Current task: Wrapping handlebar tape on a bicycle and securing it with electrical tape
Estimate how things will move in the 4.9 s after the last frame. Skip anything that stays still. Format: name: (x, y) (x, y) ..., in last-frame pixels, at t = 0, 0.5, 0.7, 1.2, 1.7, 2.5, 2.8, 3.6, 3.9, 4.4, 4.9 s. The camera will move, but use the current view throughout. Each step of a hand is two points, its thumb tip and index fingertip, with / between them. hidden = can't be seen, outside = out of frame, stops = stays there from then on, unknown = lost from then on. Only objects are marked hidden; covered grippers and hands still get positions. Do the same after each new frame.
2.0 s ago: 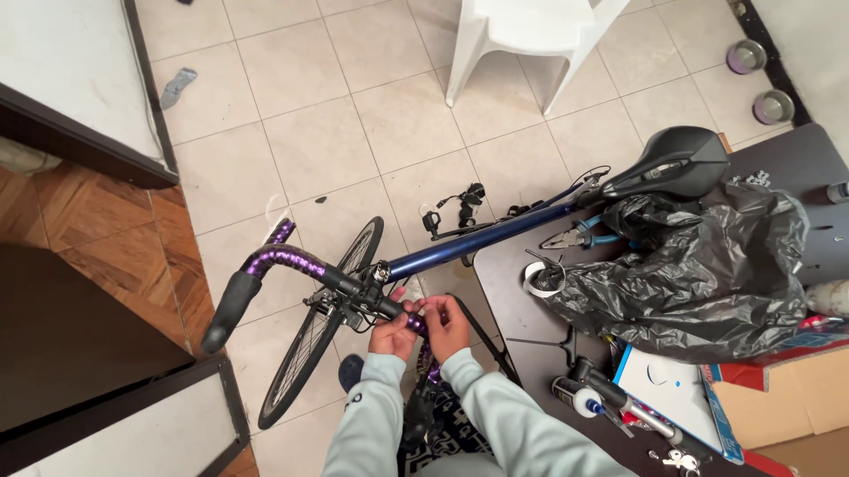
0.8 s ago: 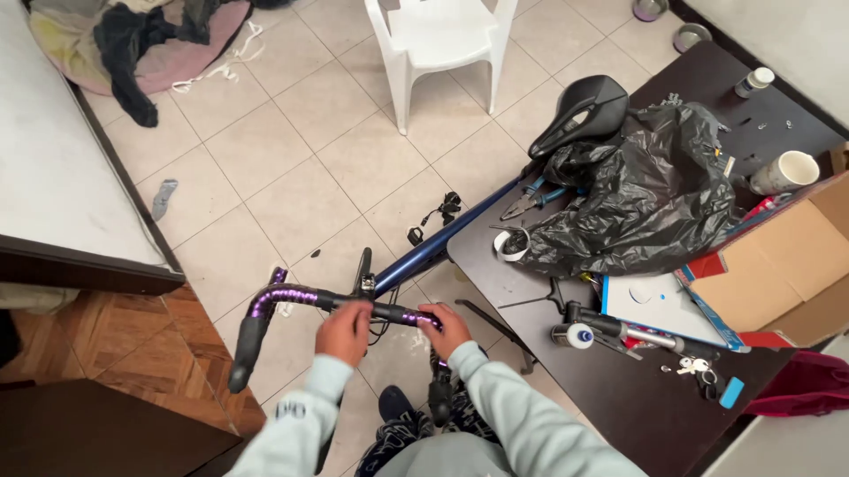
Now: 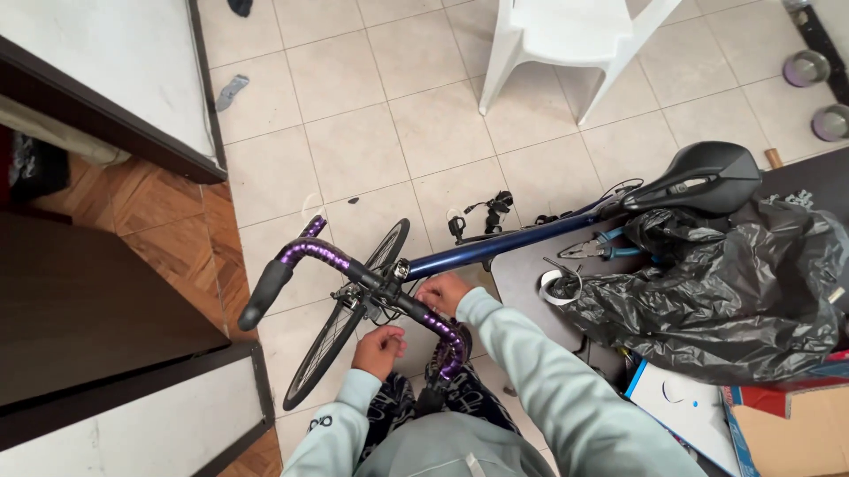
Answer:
strip of black electrical tape: (413, 307) (412, 310) (413, 310) (415, 308) (418, 318) (435, 300) (434, 283) (412, 324) stops
left hand: (395, 340)/(405, 334) (393, 344)/(403, 337) (392, 350)/(401, 343) (402, 333)/(402, 316) (416, 330)/(409, 326) (405, 328)/(409, 324) (412, 325)/(409, 309) (408, 333)/(409, 331) (410, 337)/(414, 339) (404, 340)/(411, 342) (412, 334)/(412, 333)
right hand: (419, 297)/(417, 300) (421, 297)/(417, 300) (417, 301)/(416, 299) (418, 310)/(415, 311) (431, 289)/(429, 290) (436, 289)/(431, 286) (422, 288)/(426, 291) (432, 312)/(442, 317) (427, 331)/(424, 303) stops

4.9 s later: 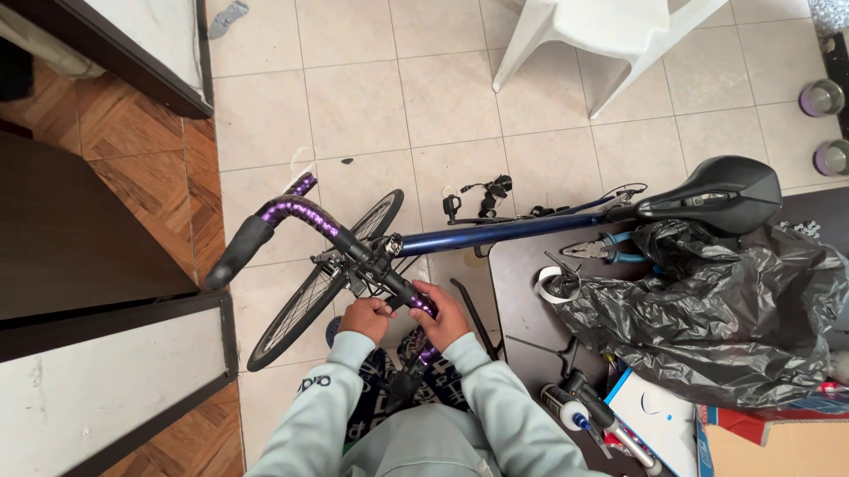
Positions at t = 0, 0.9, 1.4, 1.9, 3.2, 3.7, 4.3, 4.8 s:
strip of black electrical tape: (394, 302) (403, 294) (419, 271) (425, 265) (419, 271) (430, 259) (440, 243) (430, 249)
left hand: (391, 310)/(391, 308) (393, 296)/(400, 303) (393, 299)/(400, 286) (397, 290)/(390, 287) (411, 304)/(404, 296) (426, 287)/(417, 286) (430, 285)/(424, 278) (434, 289)/(413, 281)
right hand: (408, 309)/(414, 279) (399, 296)/(398, 287) (411, 278)/(427, 265) (413, 277)/(434, 263) (412, 274)/(429, 269) (426, 266)/(444, 266) (424, 269)/(434, 262) (420, 267)/(428, 262)

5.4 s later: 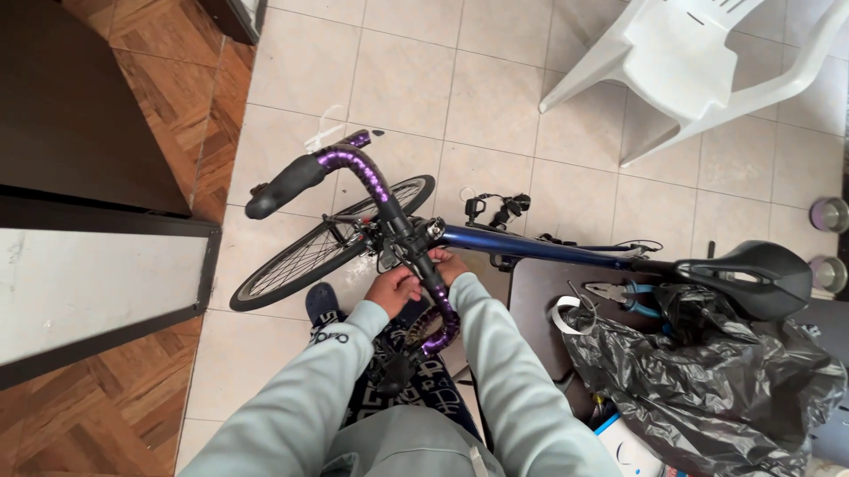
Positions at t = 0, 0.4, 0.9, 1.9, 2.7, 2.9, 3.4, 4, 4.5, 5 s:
strip of black electrical tape: (426, 269) (422, 278) (418, 287) (414, 284) (437, 262) (444, 254) (454, 252) (432, 269) (429, 285) (427, 288)
left hand: (416, 279)/(421, 277) (412, 285)/(410, 288) (413, 292)/(406, 294) (410, 285)/(408, 288) (414, 277)/(427, 263) (422, 283)/(412, 256) (423, 266)/(415, 264) (416, 283)/(411, 255) (423, 292)/(420, 287) (422, 295)/(420, 290)
right hand: (425, 268)/(423, 258) (425, 269)/(431, 263) (423, 293)/(434, 260) (430, 294)/(428, 271) (428, 267)/(440, 254) (430, 263)/(451, 244) (441, 262)/(464, 240) (433, 263)/(433, 255) (460, 261)/(459, 262) (432, 292)/(440, 271)

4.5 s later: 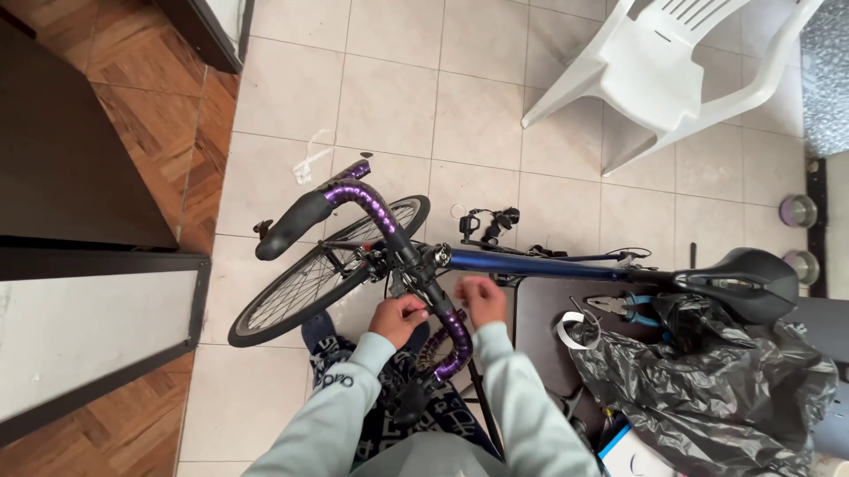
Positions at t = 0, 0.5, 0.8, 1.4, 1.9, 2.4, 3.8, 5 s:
strip of black electrical tape: (434, 307) (435, 312) (437, 309) (434, 303) (439, 303) (442, 296) (474, 266) (469, 284)
left hand: (429, 315)/(425, 309) (431, 319)/(428, 313) (433, 314)/(428, 315) (431, 305)/(427, 306) (437, 303)/(433, 296) (436, 305)/(425, 302) (450, 300)/(445, 293) (449, 293)/(447, 286)
right hand: (465, 281)/(463, 283) (441, 315)/(447, 294) (438, 322)/(450, 293) (436, 322)/(447, 292) (446, 290)/(436, 292) (445, 294)/(448, 272) (454, 283)/(468, 277) (453, 289)/(467, 283)

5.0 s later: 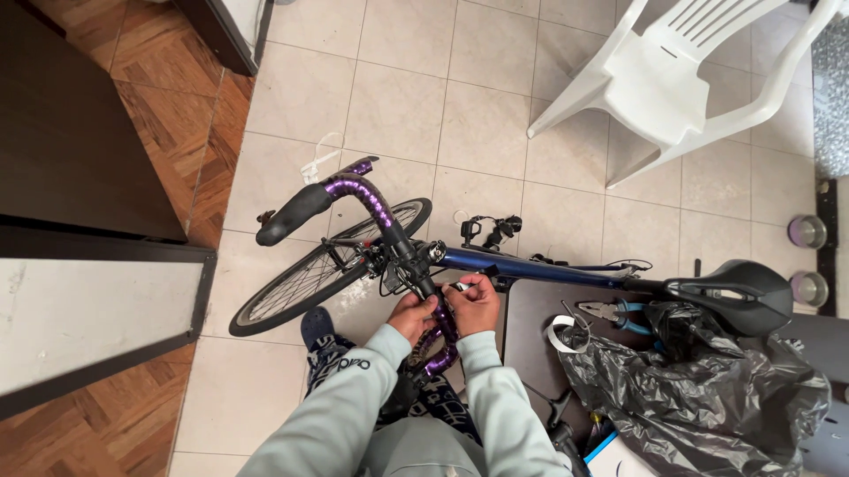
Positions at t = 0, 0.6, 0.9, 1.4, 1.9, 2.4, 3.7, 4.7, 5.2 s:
strip of black electrical tape: (462, 285) (466, 283) (461, 278) (439, 299) (433, 305) (423, 296) (417, 301) stops
left hand: (442, 293)/(441, 287) (448, 292)/(449, 284) (449, 292)/(449, 284) (447, 297)/(446, 286) (444, 300)/(432, 303) (425, 310)/(422, 308) (415, 309)/(419, 315) (413, 308)/(419, 320) (408, 310)/(415, 322)
right hand: (446, 289)/(460, 284) (452, 284)/(469, 281) (451, 280)/(469, 275) (442, 299)/(449, 307) (429, 314)/(430, 323) (456, 300)/(451, 301) (421, 302)/(422, 294) (419, 303)/(427, 296) (417, 310)/(429, 292)

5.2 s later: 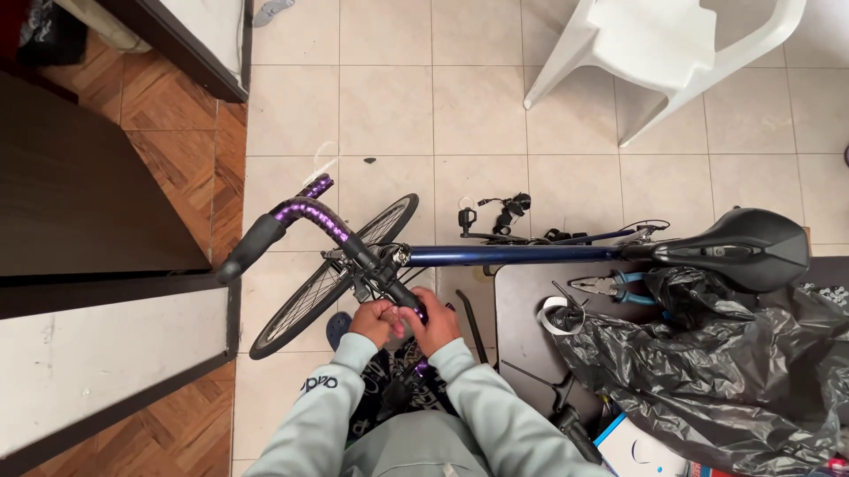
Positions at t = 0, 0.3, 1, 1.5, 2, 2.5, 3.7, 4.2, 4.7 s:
blue road bicycle with purple handlebar tape: (448, 256) (450, 255) (451, 256) (442, 263) (469, 253) (472, 251) (466, 252) (458, 254) (453, 252)
strip of black electrical tape: (401, 299) (401, 299) (407, 294) (422, 295) (439, 289) (442, 288) (432, 288) (420, 295) (419, 299)
left hand: (397, 310)/(404, 320) (398, 308)/(404, 318) (407, 303)/(411, 305) (416, 296)/(419, 297) (426, 295)/(425, 292) (432, 292)/(431, 289) (427, 294)/(422, 273) (417, 271)/(416, 267) (422, 275)/(420, 267)
right hand: (400, 310)/(412, 290) (402, 309)/(414, 288) (414, 287)/(405, 288) (423, 280)/(407, 299) (428, 285)/(421, 295) (427, 278)/(424, 276) (434, 274)/(447, 276) (466, 279)/(463, 275) (466, 298)/(464, 293)

